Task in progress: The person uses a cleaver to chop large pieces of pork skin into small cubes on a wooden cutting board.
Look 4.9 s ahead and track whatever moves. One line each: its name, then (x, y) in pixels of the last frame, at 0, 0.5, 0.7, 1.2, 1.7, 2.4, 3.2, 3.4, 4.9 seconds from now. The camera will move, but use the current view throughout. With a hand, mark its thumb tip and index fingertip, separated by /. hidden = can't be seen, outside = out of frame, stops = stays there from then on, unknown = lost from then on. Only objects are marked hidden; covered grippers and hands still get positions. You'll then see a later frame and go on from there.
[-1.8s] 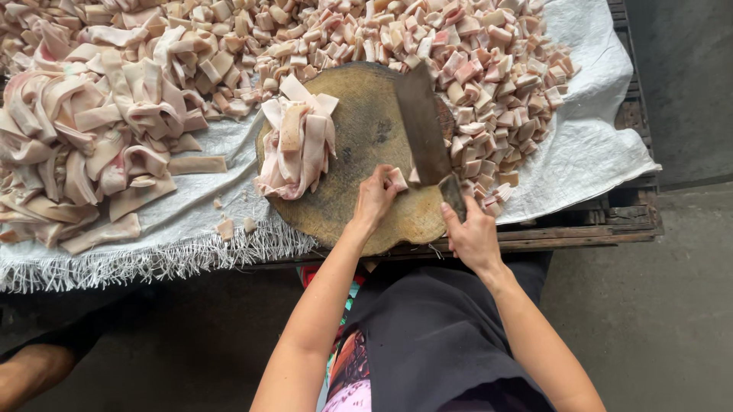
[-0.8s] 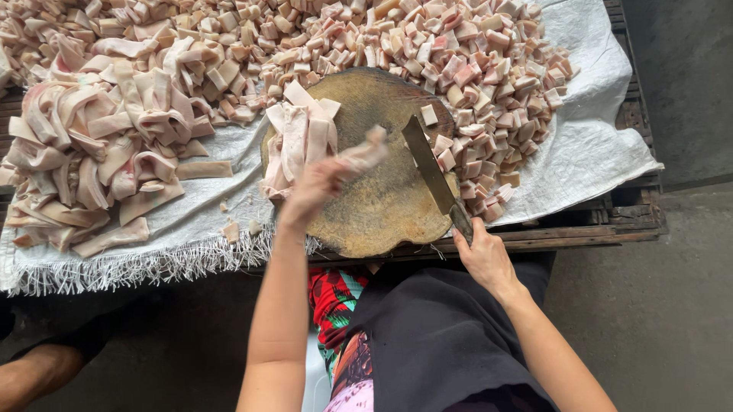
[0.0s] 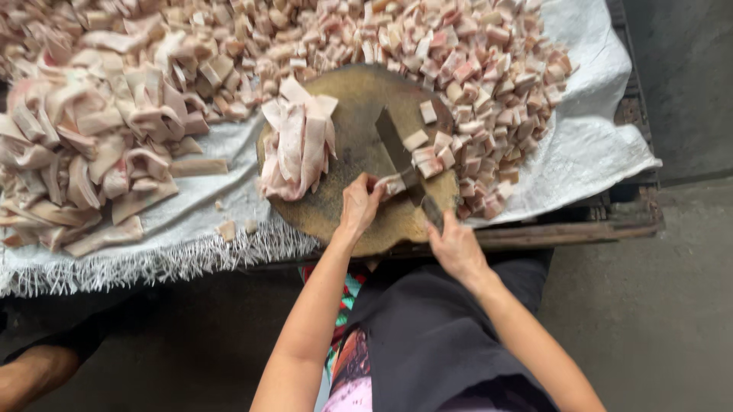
metal cleaver: (404, 166) (411, 128) (400, 170) (449, 134) (411, 156) (501, 157) (447, 170) (447, 167) (464, 92)
left hand: (382, 184)/(376, 183) (388, 181)/(384, 178) (389, 179)/(383, 177) (385, 183)/(385, 182) (379, 186)/(381, 185) (448, 147)/(438, 108) outside (306, 83)/(294, 78) (364, 180)/(354, 172)
right hand: (426, 222)/(440, 216) (432, 214)/(446, 210) (424, 222)/(440, 215) (463, 210)/(469, 203) (441, 214)/(450, 214) (496, 221)/(493, 232) (464, 229)/(476, 220) (462, 226)/(475, 224) (475, 193)/(489, 184)

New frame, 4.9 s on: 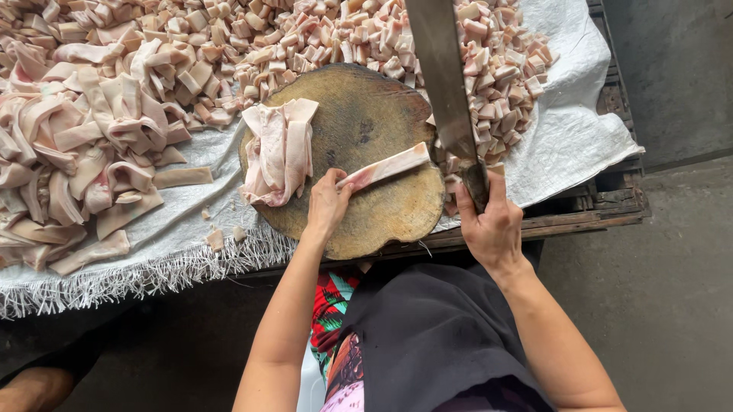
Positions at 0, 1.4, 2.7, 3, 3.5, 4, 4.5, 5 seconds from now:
metal cleaver: (447, 92) (428, 99) (420, 105) (408, 176) (389, 146) (400, 124) (397, 184) (416, 221)
pork skin strip with pink end: (385, 167) (383, 176) (397, 180) (393, 188) (392, 183) (388, 183) (381, 191) (384, 196)
left hand: (352, 183)/(342, 175) (361, 183)/(359, 177) (381, 184)/(376, 180) (372, 188)/(367, 187) (373, 192)/(382, 178) (374, 191)/(372, 185) (367, 190)/(363, 187) (366, 201)/(373, 190)
right hand: (462, 192)/(475, 182) (448, 185)/(459, 179) (448, 200)/(461, 188) (433, 231)/(450, 224) (415, 196)/(430, 194) (427, 193)/(436, 189) (426, 238)/(442, 230) (445, 279)/(462, 277)

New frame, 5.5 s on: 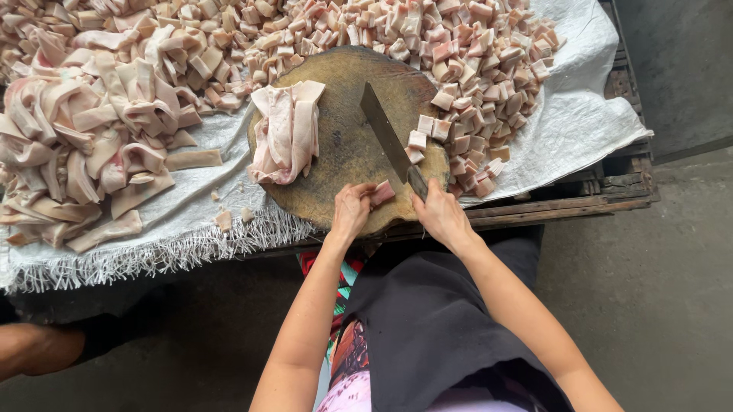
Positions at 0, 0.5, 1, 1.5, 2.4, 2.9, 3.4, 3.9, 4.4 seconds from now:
metal cleaver: (391, 140) (415, 116) (393, 96) (407, 179) (482, 128) (497, 58) (440, 158) (442, 149) (441, 151)
pork skin strip with pink end: (381, 192) (382, 159) (387, 152) (374, 158) hidden hidden hidden hidden hidden
handful of pork skin cubes: hidden hidden hidden (418, 146) (449, 97) hidden hidden hidden hidden
long pork skin strip: hidden hidden hidden hidden hidden hidden (306, 111) (311, 128) (356, 144)
left hand: (365, 194)/(372, 183) (377, 153)/(380, 146) (375, 154)/(372, 153) (364, 153)/(362, 152) (451, 119)/(436, 83) (424, 5)/outside (312, 135)/(290, 123) (320, 139)/(311, 144) (350, 121)/(352, 98)
right hand: (413, 194)/(430, 190) (430, 175)/(439, 181) (430, 187)/(442, 179) (436, 234)/(454, 231) (480, 187)/(481, 198) (490, 135)/(492, 148) (454, 214)/(467, 206) (455, 208)/(469, 200) (453, 209)/(470, 195)

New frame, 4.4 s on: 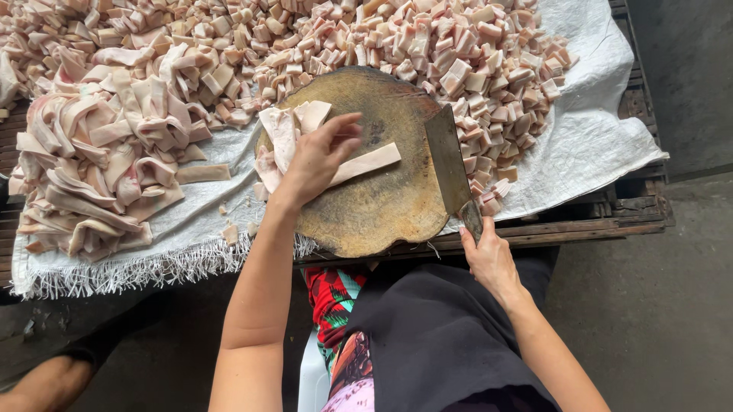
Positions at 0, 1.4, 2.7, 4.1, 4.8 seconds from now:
metal cleaver: (450, 169) (399, 205) (393, 201) (459, 180) (475, 184)
long pork skin strip: (364, 164) (367, 162) (376, 156) (401, 138) (424, 159)
left hand: (359, 142)/(361, 118) (337, 212)/(337, 198) (353, 203)/(370, 186) (384, 164)/(393, 138) (422, 173)/(411, 160)
right hand: (461, 229)/(480, 214) (434, 258)/(446, 244) (429, 250)/(443, 238) (468, 242)/(477, 239) (470, 242)/(474, 248)

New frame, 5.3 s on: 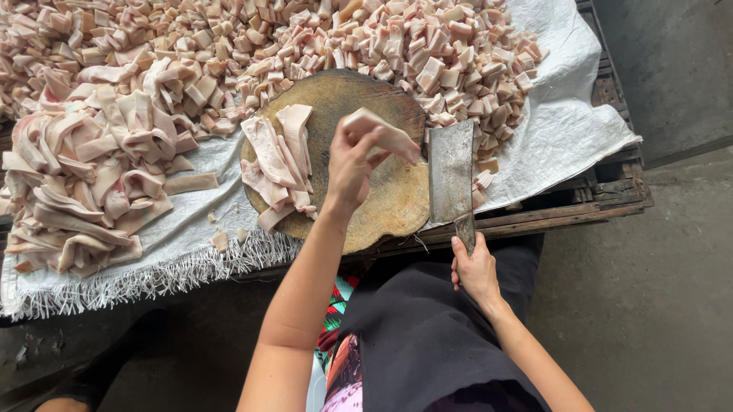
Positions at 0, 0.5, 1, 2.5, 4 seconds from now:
metal cleaver: (452, 181) (421, 170) (393, 155) (418, 86) (375, 159)
long pork skin strip: (383, 133) (370, 179) (368, 185) (375, 177) (379, 179)
left hand: (376, 137)/(368, 119) (340, 193)/(334, 187) (338, 198)/(333, 190) (357, 185)/(354, 182) (369, 179)/(365, 175)
right hand: (453, 238)/(458, 245) (439, 226)/(450, 216) (413, 207)/(428, 195) (437, 175)/(447, 170) (398, 212)/(415, 207)

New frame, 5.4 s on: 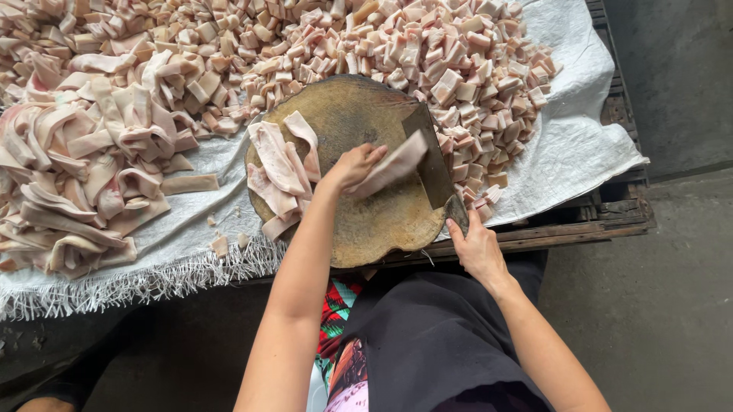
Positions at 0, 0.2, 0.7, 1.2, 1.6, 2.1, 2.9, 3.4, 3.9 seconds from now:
metal cleaver: (433, 164) (437, 162) (426, 132) (408, 142) (396, 122) (425, 88) (391, 157) (383, 141) (390, 98)
pale pork skin strip: (389, 167) (395, 167) (381, 171) (375, 177) (381, 171) (382, 175) stops
left hand: (383, 146)/(379, 156) (377, 179)/(366, 177) (345, 185)/(342, 182) (344, 188)/(342, 183) (349, 186)/(347, 180) (359, 182)/(358, 177) (367, 176)/(361, 176) stops
right hand: (449, 221)/(461, 215) (448, 218)/(464, 211) (445, 202)/(457, 196) (432, 196)/(443, 193) (418, 197)/(429, 194) (438, 185)/(447, 186) (413, 210)/(430, 204) (412, 208)/(426, 206) (420, 199)/(430, 196)

